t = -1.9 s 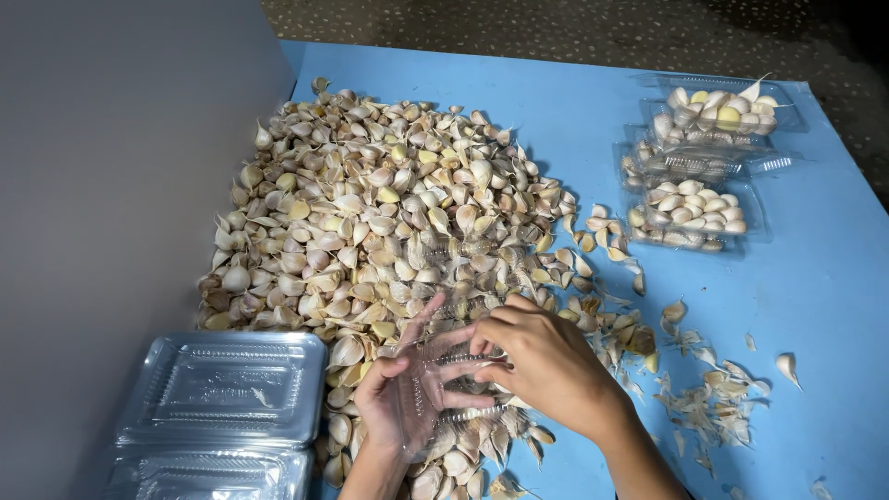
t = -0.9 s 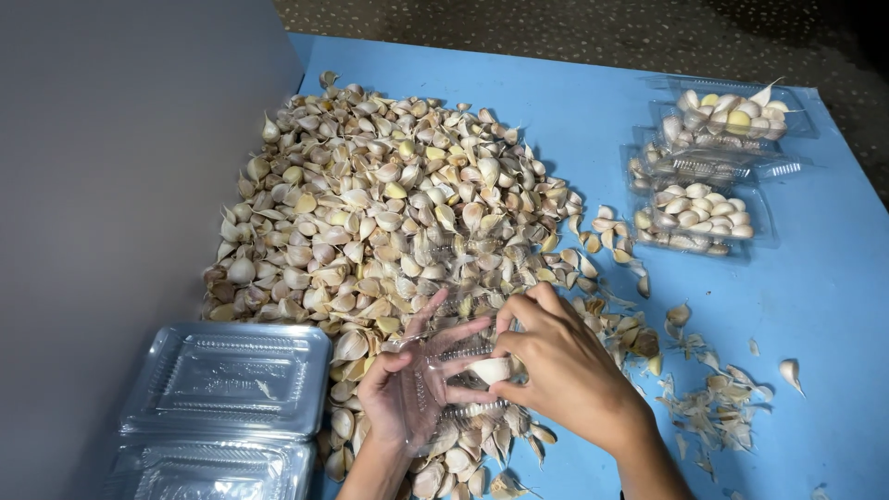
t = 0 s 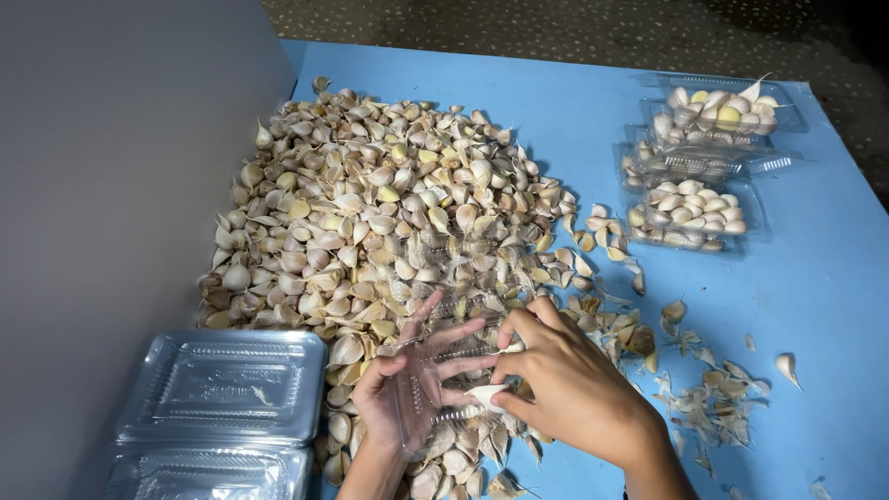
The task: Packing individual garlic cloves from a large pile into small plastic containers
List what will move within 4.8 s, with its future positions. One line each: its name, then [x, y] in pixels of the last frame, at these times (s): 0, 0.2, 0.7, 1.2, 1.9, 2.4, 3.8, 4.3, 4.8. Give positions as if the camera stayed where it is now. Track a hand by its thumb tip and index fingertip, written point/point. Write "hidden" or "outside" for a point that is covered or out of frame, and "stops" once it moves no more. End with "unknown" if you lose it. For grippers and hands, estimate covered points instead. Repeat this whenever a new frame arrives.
small white garlic clove: hidden hidden hidden hidden hidden hidden hidden [570, 262] [545, 286]
right hand: [491, 404]/[496, 387] [492, 404]/[494, 382] [583, 264]/[582, 256] [584, 267]/[586, 261] [502, 385]/[492, 367] [497, 376]/[497, 367] [589, 262]/[575, 244] [565, 264]/[570, 256] [547, 293]/[532, 271]

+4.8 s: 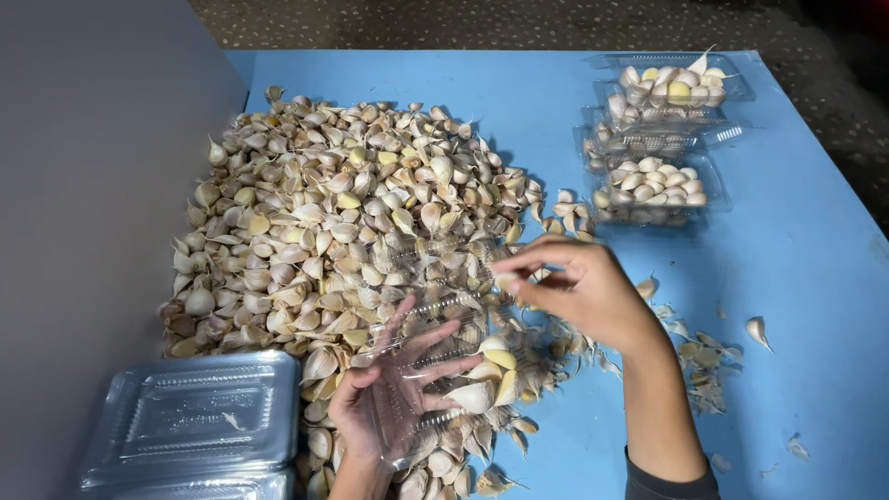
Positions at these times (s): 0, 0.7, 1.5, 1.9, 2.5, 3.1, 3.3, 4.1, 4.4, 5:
small white garlic clove: [506, 281] [459, 360] [455, 347] [469, 345] [466, 359] [462, 354] [461, 352] stops
right hand: [508, 287]/[491, 267] [464, 375]/[447, 356] [462, 352]/[436, 338] [457, 359]/[448, 357] [467, 367]/[459, 363] [464, 363]/[462, 353] [471, 357]/[464, 347] [470, 355]/[471, 346] [534, 247]/[523, 240] [569, 238]/[557, 212]

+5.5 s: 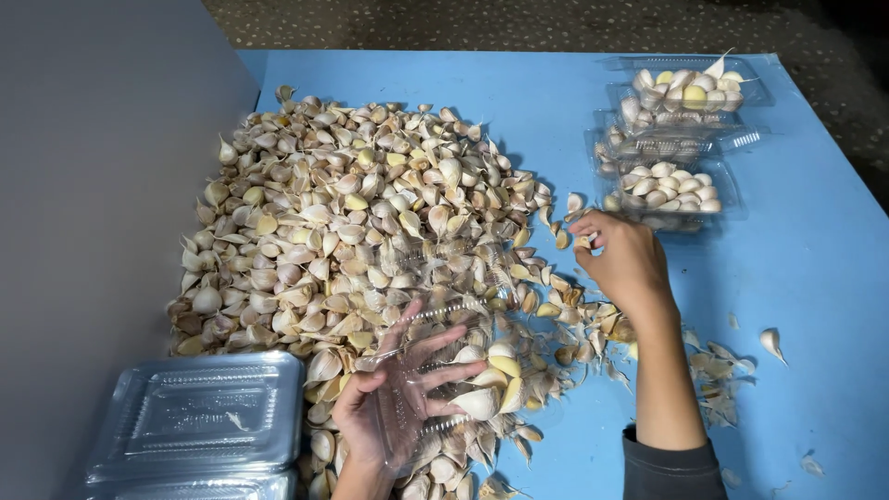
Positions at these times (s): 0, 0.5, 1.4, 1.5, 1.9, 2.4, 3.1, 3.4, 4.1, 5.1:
pinkish white garlic clove: [589, 240] [494, 346] [474, 375] [474, 374] [471, 372] [470, 370] [471, 369] [471, 371] [476, 371] hidden
tan and white garlic clove: hidden hidden hidden hidden hidden hidden [556, 242] [560, 241] [571, 249] [449, 393]
right hand: [578, 252]/[572, 235] [498, 361]/[479, 337] [481, 369]/[476, 373] [483, 372]/[478, 375] [484, 365]/[479, 369] [485, 364]/[485, 367] [499, 347]/[498, 342] [570, 250]/[564, 248] [573, 253]/[576, 246] [469, 384]/[463, 380]

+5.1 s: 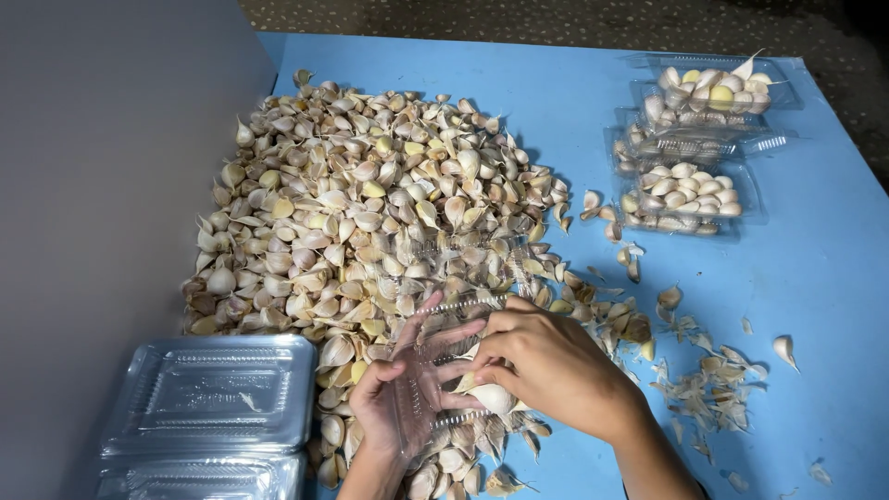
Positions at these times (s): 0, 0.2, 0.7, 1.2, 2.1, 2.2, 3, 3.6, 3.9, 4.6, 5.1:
tan and white garlic clove: [467, 382] [467, 383] [469, 384] [479, 379] [485, 378] [485, 378] [486, 388] hidden hidden [482, 384] [481, 386]
pointed pale garlic clove: hidden hidden hidden hidden [633, 254] [634, 254] [493, 355] [454, 373] [456, 370] stops
right hand: [485, 375]/[478, 370] [472, 378]/[472, 365] [476, 380]/[471, 367] [476, 391]/[476, 375] [623, 274]/[633, 262] [626, 275]/[632, 268] [502, 362]/[474, 341] [467, 372]/[464, 367] [468, 369]/[465, 363] [556, 324]/[547, 306] [587, 320]/[581, 314]

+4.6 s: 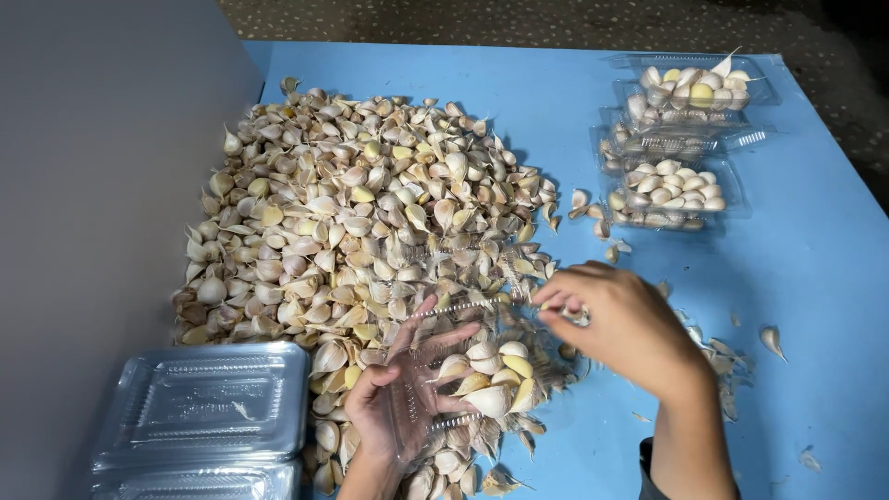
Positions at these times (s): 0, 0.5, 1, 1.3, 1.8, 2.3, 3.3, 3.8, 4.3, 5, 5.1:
brownish garlic clove: hidden hidden hidden [580, 295] [487, 368] [475, 373] [455, 375] [463, 376] stops
right hand: [547, 322]/[537, 304] [579, 317]/[572, 311] [588, 312]/[569, 305] [587, 308]/[580, 294] [465, 381]/[459, 379] [465, 376]/[464, 371] [459, 376]/[462, 374] [556, 250]/[549, 241] [586, 236]/[573, 208] [579, 243]/[577, 231] [579, 244]/[578, 234]

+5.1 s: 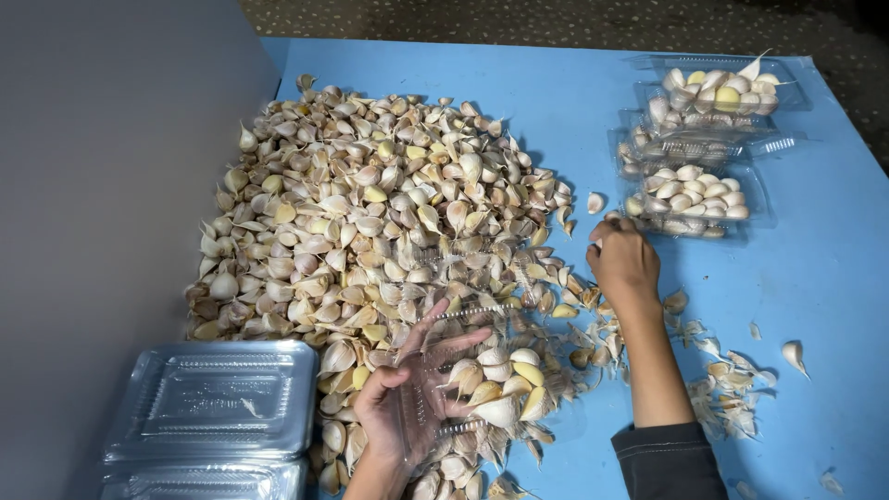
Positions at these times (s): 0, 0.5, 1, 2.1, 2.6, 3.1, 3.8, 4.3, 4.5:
pale garlic clove: [599, 237] [543, 270] [464, 427] hidden [476, 425] [479, 426] [475, 426] [479, 431] [480, 432]
plump pinkish white garlic clove: [594, 203] [594, 203] [594, 203] [594, 203] [594, 203] [597, 199] [588, 216] [533, 329] [492, 374]
right hand: [594, 250]/[593, 240] [539, 281]/[526, 271] [470, 442]/[455, 443] [478, 423]/[472, 421] [511, 346]/[513, 347] [608, 224]/[607, 228] [578, 227]/[591, 212] [536, 352]/[530, 323] [490, 400]/[469, 371]

